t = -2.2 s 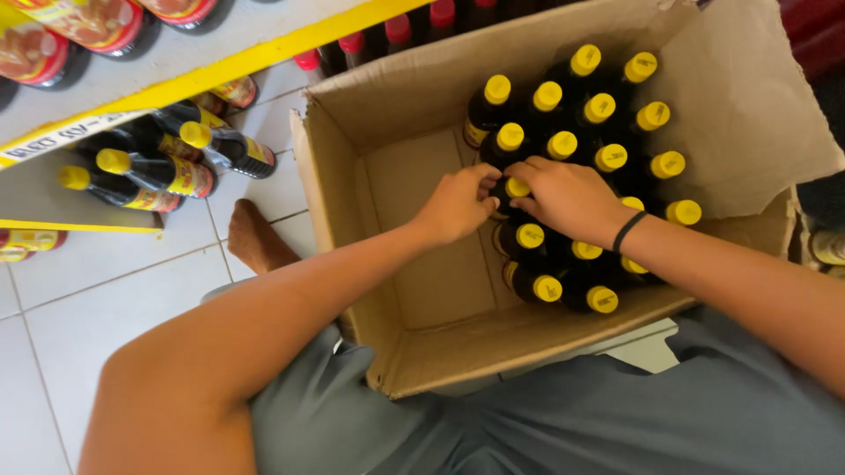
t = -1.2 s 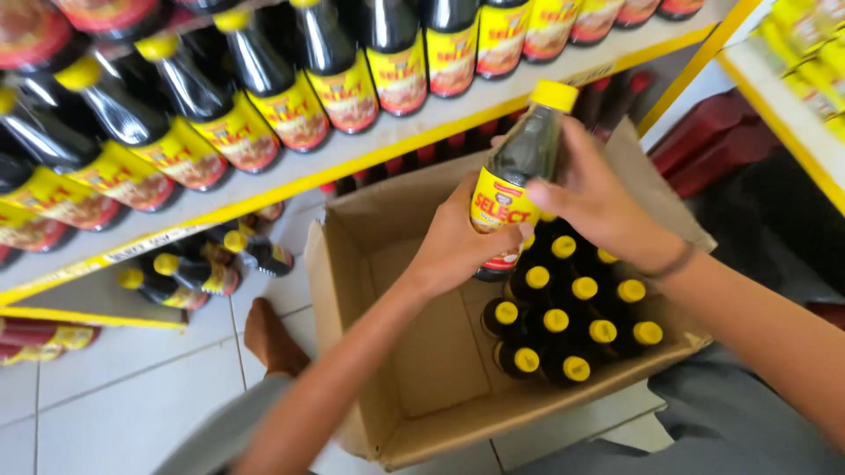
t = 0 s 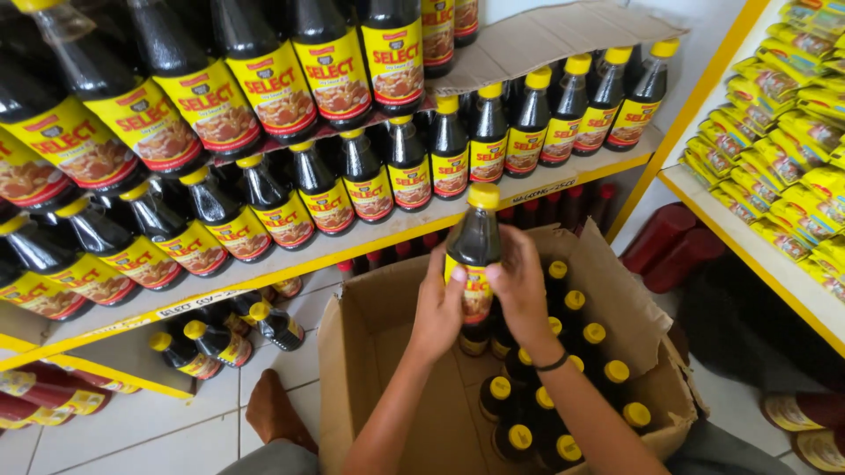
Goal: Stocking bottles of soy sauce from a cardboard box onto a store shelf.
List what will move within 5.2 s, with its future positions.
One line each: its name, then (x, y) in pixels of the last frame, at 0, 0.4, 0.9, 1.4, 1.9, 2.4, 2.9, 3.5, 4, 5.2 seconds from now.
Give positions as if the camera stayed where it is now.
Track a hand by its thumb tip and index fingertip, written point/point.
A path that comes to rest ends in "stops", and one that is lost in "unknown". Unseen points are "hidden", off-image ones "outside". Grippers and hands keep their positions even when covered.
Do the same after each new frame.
soy sauce bottle with yellow cap: (474, 257) (551, 100) outside outside outside (472, 24) stops
left hand: (475, 272)/(468, 250) (515, 139)/(491, 78) (463, 123)/(463, 71) (461, 124)/(462, 73) (456, 126)/(455, 74) (453, 166)/(458, 111) (456, 284)/(453, 269) (469, 354)/(469, 322) (481, 364)/(470, 326) (473, 291)/(480, 302)
right hand: (488, 271)/(493, 235) (514, 168)/(531, 152) (511, 48)/outside (482, 20)/outside (470, 16)/outside (495, 38)/outside (513, 308)/(511, 288) (507, 353)/(498, 348) (514, 354)/(503, 343) (484, 392)/(474, 356)

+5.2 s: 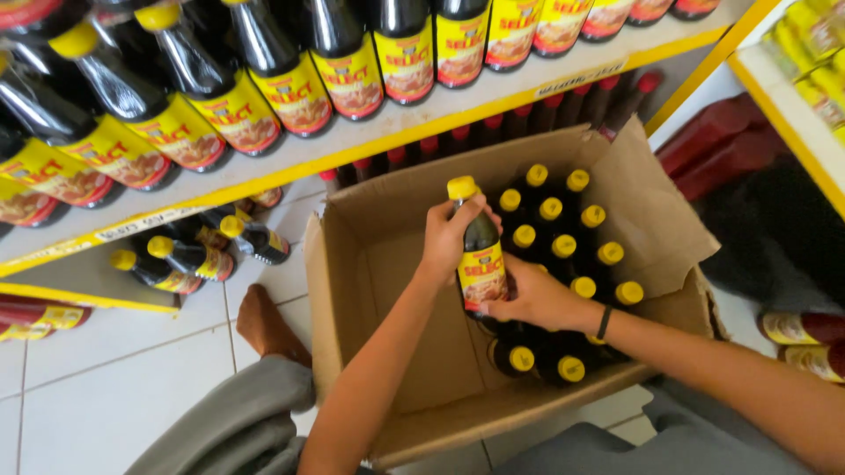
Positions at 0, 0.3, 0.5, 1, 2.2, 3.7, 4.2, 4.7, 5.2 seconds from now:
soy sauce bottle with yellow cap: (478, 251) (484, 243) (501, 230) outside outside outside outside outside outside
left hand: (481, 197)/(489, 210) (496, 201)/(498, 210) (526, 195)/(517, 194) outside outside outside outside outside outside
right hand: (485, 308)/(476, 269) (480, 295)/(481, 262) (486, 279)/(494, 233) (593, 31)/outside outside outside outside outside outside

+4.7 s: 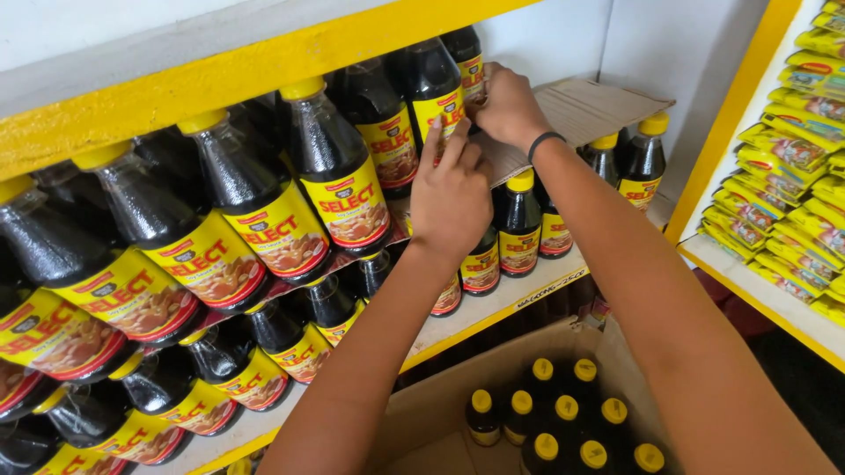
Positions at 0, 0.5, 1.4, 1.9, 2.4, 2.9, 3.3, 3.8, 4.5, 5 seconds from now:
soy sauce bottle with yellow cap: outside outside outside outside outside outside outside outside (525, 428) (558, 389)
open cardboard box: (508, 416) (508, 416) (508, 416) (508, 416) (508, 416) (508, 416) (508, 416) outside outside outside
left hand: (480, 184)/(474, 172) (480, 180)/(479, 148) (500, 435)/(497, 403) outside outside outside outside outside outside (581, 439)/(535, 382)
right hand: (465, 108)/(477, 85) (467, 99)/(475, 93) (550, 417)/(537, 382) outside outside outside outside outside/(507, 465) (547, 446)/(523, 386) (582, 399)/(562, 355)

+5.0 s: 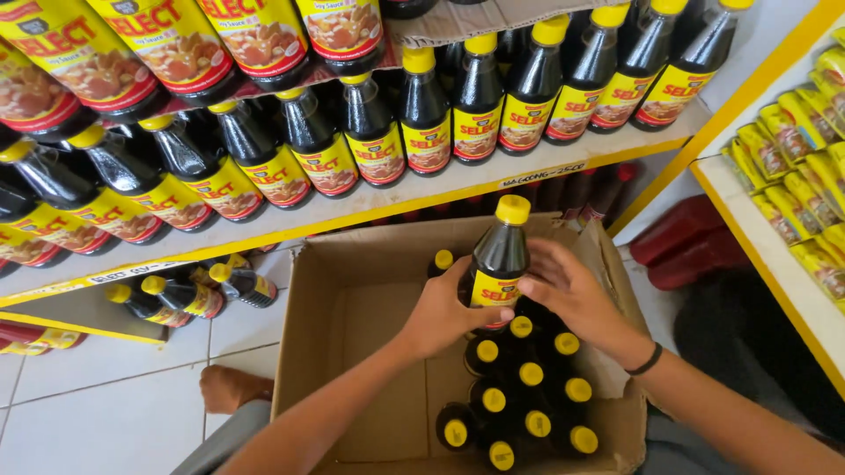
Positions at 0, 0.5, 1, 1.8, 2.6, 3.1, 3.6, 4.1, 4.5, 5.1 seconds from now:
soy sauce bottle with yellow cap: (499, 264) (531, 254) outside outside outside outside hidden hidden hidden hidden
soy sauce bottle with yellow cap: (456, 427) (456, 427) (456, 427) (456, 427) (456, 427) (456, 427) (456, 427) (431, 439) (425, 419) (428, 359)
left hand: (510, 316)/(488, 262) (529, 304)/(509, 246) outside (494, 3)/outside (495, 1)/outside (509, 44)/outside (399, 357)/(392, 313) (419, 405)/(422, 378) (410, 399)/(431, 372) (428, 408)/(437, 374)
right hand: (527, 285)/(524, 244) (530, 297)/(533, 254) outside outside outside outside (463, 349)/(458, 304) outside/(417, 443) (431, 424)/(424, 405) (448, 351)/(439, 283)

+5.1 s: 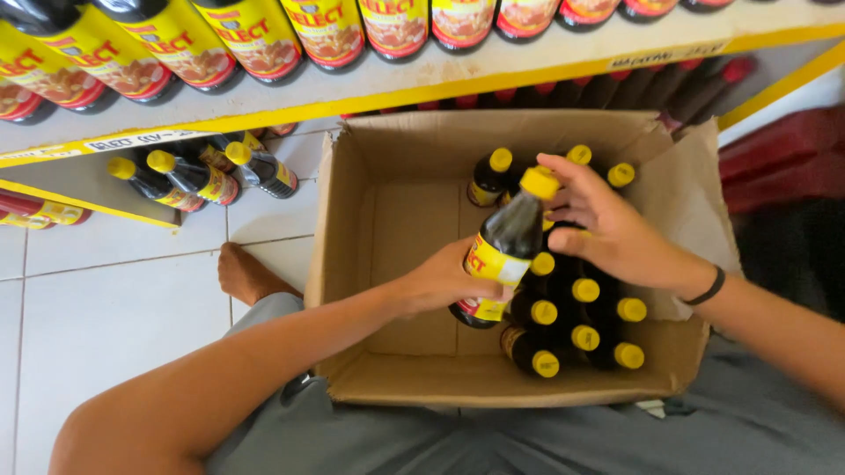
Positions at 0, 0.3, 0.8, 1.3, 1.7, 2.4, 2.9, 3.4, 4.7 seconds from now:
soy sauce bottle with yellow cap: (503, 251) (517, 189) (572, 130) outside outside outside outside outside outside
left hand: (509, 300)/(513, 267) (538, 222)/(542, 200) (608, 189)/(570, 144) outside outside outside outside outside outside
right hand: (553, 240)/(542, 160) (532, 268)/(546, 151) (574, 226)/(593, 142) outside outside outside outside outside outside

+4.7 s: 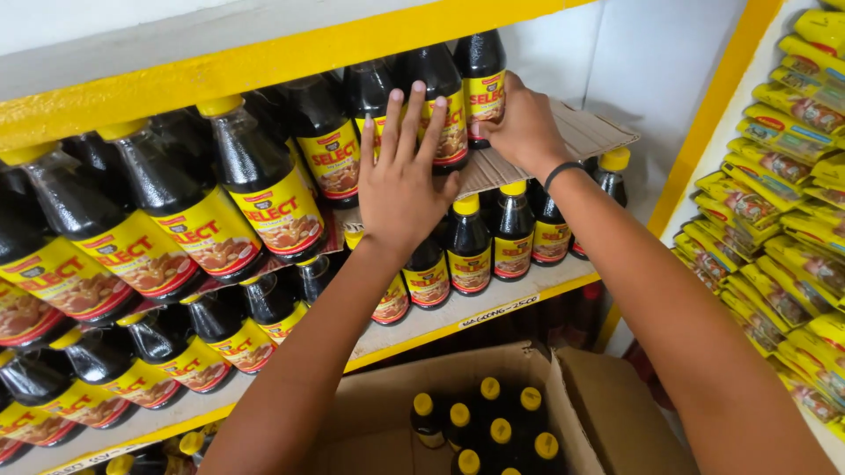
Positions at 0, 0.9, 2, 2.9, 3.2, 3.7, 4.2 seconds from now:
soy sauce bottle with yellow cap: (483, 87) (476, 90) (457, 137) stops
soy sauce bottle with yellow cap: (425, 418) (425, 418) (425, 418) (429, 432) (420, 443) (423, 458) (443, 461)
left hand: (454, 173)/(440, 96) (456, 183)/(442, 104) (436, 253)/(425, 185) (428, 447)/(422, 414) (430, 463)/(417, 427) (428, 440)/(432, 432) (445, 445)/(450, 434)
right hand: (477, 125)/(495, 88) (481, 126)/(482, 87) (508, 158)/(511, 128) outside outside outside/(422, 430) outside/(451, 432)

